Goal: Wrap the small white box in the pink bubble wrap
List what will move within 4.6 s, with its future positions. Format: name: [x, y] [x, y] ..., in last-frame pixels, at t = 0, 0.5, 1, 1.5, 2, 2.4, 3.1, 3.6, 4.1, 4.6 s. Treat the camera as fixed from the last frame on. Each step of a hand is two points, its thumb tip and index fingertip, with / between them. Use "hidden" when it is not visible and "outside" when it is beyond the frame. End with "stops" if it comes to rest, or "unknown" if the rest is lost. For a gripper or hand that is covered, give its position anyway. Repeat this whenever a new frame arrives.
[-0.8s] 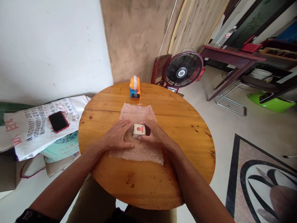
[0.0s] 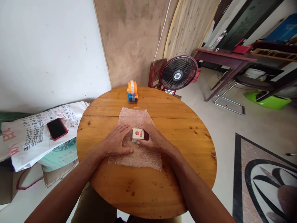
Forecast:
pink bubble wrap sheet: [135, 139] [135, 139] [135, 139] [136, 136] [138, 127] [137, 127] [138, 129] [138, 129] [134, 129] [135, 131]
left hand: [132, 150]/[133, 127] [132, 150]/[133, 127] [125, 173]/[129, 164] [125, 155]/[126, 161] [129, 130]/[129, 130] [134, 131]/[133, 128] [136, 133]/[134, 131] [136, 131]/[135, 129] [120, 131]/[116, 126] [125, 133]/[119, 128]
right hand: [139, 142]/[136, 132] [138, 142]/[135, 131] [138, 143]/[135, 130] [138, 141]/[136, 133] [152, 128]/[141, 124] [141, 132]/[143, 133] [141, 130]/[145, 131] [136, 135]/[135, 134] [137, 135]/[132, 131] [138, 135]/[129, 131]

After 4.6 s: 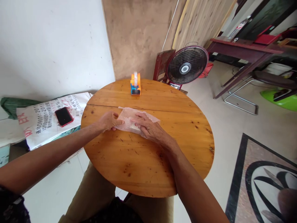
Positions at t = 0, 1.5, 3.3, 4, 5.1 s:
pink bubble wrap sheet: [136, 122] [142, 120] [148, 124] [149, 127] [148, 123]
left hand: [126, 123]/[121, 118] [135, 126]/[137, 126] [137, 125]/[137, 125] stops
right hand: [139, 125]/[130, 121] [138, 124]/[134, 116] [147, 108]/[142, 102] [145, 109]/[146, 103] [152, 105]/[151, 102]

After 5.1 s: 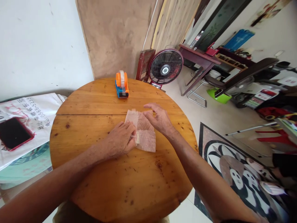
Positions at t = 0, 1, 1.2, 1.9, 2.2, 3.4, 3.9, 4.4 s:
pink bubble wrap sheet: [141, 131] [138, 129] [136, 128] [132, 129] [134, 126] stops
left hand: [132, 138]/[134, 138] [133, 138]/[133, 137] [132, 138]/[133, 136] [127, 131]/[130, 125] [138, 133]/[131, 134] [133, 135]/[132, 135] [133, 136]/[132, 136] [132, 135]/[134, 132]
right hand: [145, 112]/[143, 108] [144, 132]/[145, 122] [139, 129]/[141, 119] [139, 133]/[139, 119] [143, 134]/[139, 118] [140, 111]/[139, 111] [135, 111]/[134, 111] [133, 112]/[133, 113]

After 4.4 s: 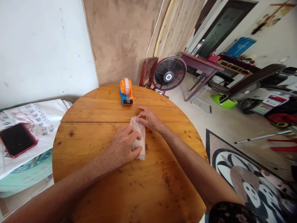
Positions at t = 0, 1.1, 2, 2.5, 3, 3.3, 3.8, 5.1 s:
pink bubble wrap sheet: [138, 137] [138, 137] [137, 136] [138, 135] [136, 142] [137, 148] [135, 152] [136, 151]
left hand: [137, 145]/[138, 141] [138, 146]/[143, 140] [139, 145]/[140, 146] [136, 145]/[137, 142] [135, 144]/[130, 130] [135, 144]/[136, 139] [131, 156]/[138, 141] [131, 161]/[136, 158]
right hand: [137, 120]/[136, 121] [136, 120]/[141, 115] [137, 117]/[140, 117] [139, 115]/[138, 113] [141, 134]/[139, 131] [140, 145]/[138, 143] [141, 149]/[137, 148] [142, 145]/[141, 150]

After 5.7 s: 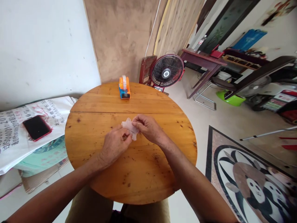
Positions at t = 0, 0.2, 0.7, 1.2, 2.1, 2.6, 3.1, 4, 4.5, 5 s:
pink bubble wrap sheet: [130, 129] [129, 129] [130, 133] [129, 136] [132, 126] [134, 123] [133, 122] [136, 129] [134, 128] [134, 126]
left hand: [128, 135]/[126, 140] [126, 134]/[124, 139] [128, 134]/[123, 135] [119, 138]/[125, 132] [130, 127]/[135, 120] [137, 125]/[138, 119] [137, 125]/[139, 116] [138, 134]/[140, 128] [139, 130]/[138, 127] [137, 124]/[138, 122]
right hand: [134, 123]/[134, 127] [135, 125]/[134, 129] [132, 136]/[130, 139] [133, 144]/[126, 143] [134, 135]/[134, 115] [137, 120]/[139, 109] [136, 123]/[139, 111] [141, 118]/[140, 118] [138, 121]/[136, 122] [138, 122]/[134, 122]

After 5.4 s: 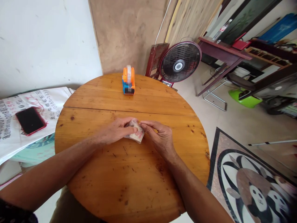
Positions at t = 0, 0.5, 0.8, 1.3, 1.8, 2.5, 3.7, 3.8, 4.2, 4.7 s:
left hand: [139, 130]/[140, 130] [134, 128]/[136, 129] [132, 126]/[134, 128] [132, 124]/[134, 124] [132, 123]/[135, 123] [132, 123]/[132, 119] [126, 115]/[126, 114] [128, 116]/[128, 116] [133, 124]/[134, 120] [134, 125]/[134, 122]
right hand: [142, 124]/[139, 124] [137, 128]/[133, 127] [137, 130]/[133, 128] [143, 128]/[137, 124] [134, 139]/[135, 118] [136, 142]/[142, 115] [150, 128]/[146, 124] [151, 126]/[146, 126] [139, 134]/[137, 131] [137, 136]/[135, 132]

